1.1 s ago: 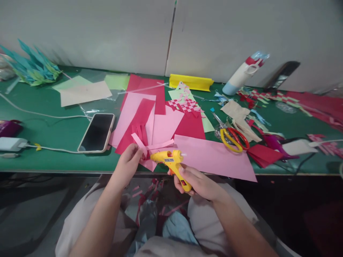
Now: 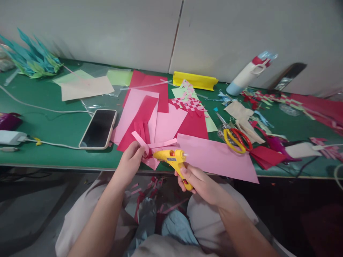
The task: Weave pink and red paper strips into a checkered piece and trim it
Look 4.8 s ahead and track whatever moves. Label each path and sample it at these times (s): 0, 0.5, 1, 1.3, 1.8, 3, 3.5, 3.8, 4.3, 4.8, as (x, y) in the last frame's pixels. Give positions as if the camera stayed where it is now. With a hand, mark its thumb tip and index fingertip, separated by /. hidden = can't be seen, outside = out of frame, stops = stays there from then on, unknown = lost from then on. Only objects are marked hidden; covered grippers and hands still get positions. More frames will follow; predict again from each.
yellow hot glue gun: (175, 160) (174, 161) (174, 161) (174, 161) (175, 162) (179, 166) (205, 169) (205, 169) stops
left hand: (144, 147)/(145, 153) (144, 147)/(145, 153) (145, 147)/(145, 153) (145, 147)/(145, 153) (145, 147)/(144, 153) (148, 147)/(144, 154) (144, 152)/(149, 149) (148, 153)/(147, 149) stops
right hand: (181, 166)/(177, 178) (179, 166)/(175, 177) (180, 166)/(179, 180) (180, 167)/(179, 181) (179, 168)/(177, 180) (185, 173)/(183, 185) (211, 175)/(197, 181) (213, 176)/(198, 184) (216, 175)/(198, 181) (217, 175)/(200, 182)

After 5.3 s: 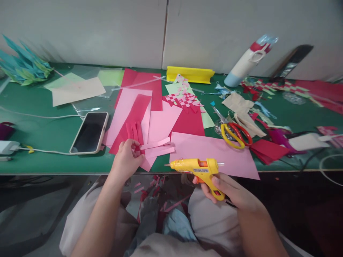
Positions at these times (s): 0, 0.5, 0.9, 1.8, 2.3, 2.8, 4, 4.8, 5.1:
yellow hot glue gun: (201, 169) (218, 163) (214, 148) (170, 124) (156, 109) (170, 121) (169, 142) (163, 148) (163, 148)
left hand: (141, 156)/(139, 147) (141, 155)/(140, 148) (129, 154)/(128, 150) (134, 157)/(140, 152) (143, 149)/(139, 152) (145, 149)/(139, 151) (138, 148)/(138, 150) stops
right hand: (210, 176)/(195, 184) (228, 172)/(206, 179) (222, 157)/(202, 162) (174, 129)/(166, 135) (164, 114)/(149, 125) (173, 124)/(168, 134) (174, 146)/(170, 158) (167, 152)/(169, 165) (167, 151)/(171, 165)

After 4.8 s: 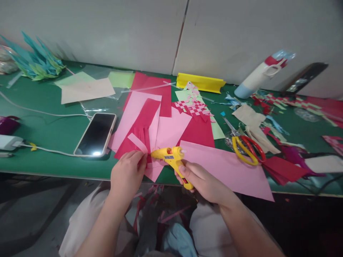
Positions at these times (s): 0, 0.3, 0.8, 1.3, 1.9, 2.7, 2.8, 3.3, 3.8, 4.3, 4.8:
yellow hot glue gun: (173, 158) (173, 159) (173, 159) (173, 158) (173, 159) (185, 147) (191, 143) (202, 137) (201, 137) (203, 136) (203, 135)
left hand: (145, 156)/(144, 157) (145, 156)/(144, 158) (145, 156)/(144, 158) (145, 156)/(144, 158) (145, 156)/(144, 158) (146, 157)/(146, 158) (146, 159)/(147, 157) (148, 163)/(150, 155) (149, 163)/(149, 154) stops
right hand: (179, 164)/(179, 177) (179, 163)/(180, 178) (179, 165)/(181, 180) (179, 164)/(180, 178) (179, 165)/(175, 177) (192, 152)/(181, 161) (197, 148)/(185, 155) (206, 144)/(195, 152) (206, 144)/(194, 153) (207, 144)/(196, 154) (200, 147)/(197, 151)

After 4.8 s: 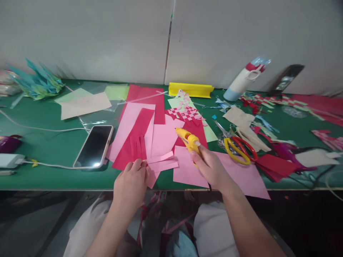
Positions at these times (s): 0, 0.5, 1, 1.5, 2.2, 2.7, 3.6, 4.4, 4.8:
yellow hot glue gun: (190, 141) (185, 153) (192, 158) (192, 158) (192, 158) (190, 155) (202, 145) (222, 148) (213, 158)
woven pink and red paper strips: (144, 161) (137, 170) (138, 173) (140, 171) (141, 167) (126, 164) (145, 159) (152, 158) (142, 160)
left hand: (147, 168)/(146, 167) (119, 165)/(126, 170) (131, 183)/(128, 175) (137, 182)/(132, 173) (137, 172)/(132, 163) (122, 167)/(115, 157) (141, 152)/(145, 143) (170, 156)/(167, 157) (139, 147)/(138, 150)
right hand: (191, 151)/(190, 155) (190, 158)/(196, 151) (166, 159)/(169, 156) (156, 171)/(155, 169) (158, 170)/(157, 171) (186, 159)/(194, 153) (198, 150)/(199, 148) (212, 153)/(203, 155) (205, 160)/(192, 162)

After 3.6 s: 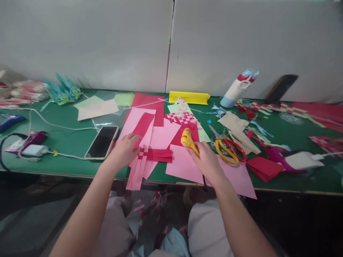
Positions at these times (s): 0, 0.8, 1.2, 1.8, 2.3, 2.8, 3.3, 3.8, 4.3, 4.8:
yellow hot glue gun: (188, 141) (198, 140) (188, 146) (159, 152) stops
left hand: (140, 147)/(144, 141) (164, 152)/(162, 153) (138, 143)/(137, 146) (131, 146)/(133, 146) stops
right hand: (188, 148)/(191, 147) (196, 148)/(191, 151) (189, 153)/(181, 156) (167, 158)/(165, 169) (165, 158)/(166, 170) (166, 159)/(167, 173) (166, 160)/(167, 173) (165, 160)/(167, 173) (166, 160)/(167, 173) (167, 159)/(165, 171)

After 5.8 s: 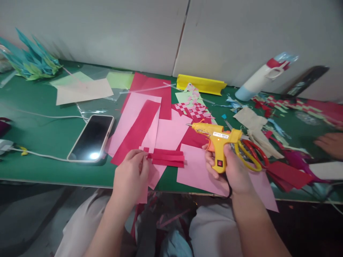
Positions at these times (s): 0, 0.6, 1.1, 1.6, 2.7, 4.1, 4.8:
yellow hot glue gun: (219, 139) (209, 142) (210, 142) (209, 142) (208, 144) (201, 150) (201, 150)
left hand: (145, 157)/(149, 158) (151, 165)/(151, 168) (154, 163)/(152, 160) (153, 163)/(152, 156) (141, 159)/(145, 152) (136, 162)/(137, 155) (138, 162)/(140, 154)
right hand: (223, 142)/(204, 147) (216, 146)/(198, 151) (215, 146)/(198, 152) (215, 146)/(196, 152) (216, 147)/(196, 154) (169, 158)/(162, 157) (168, 167)/(151, 160)

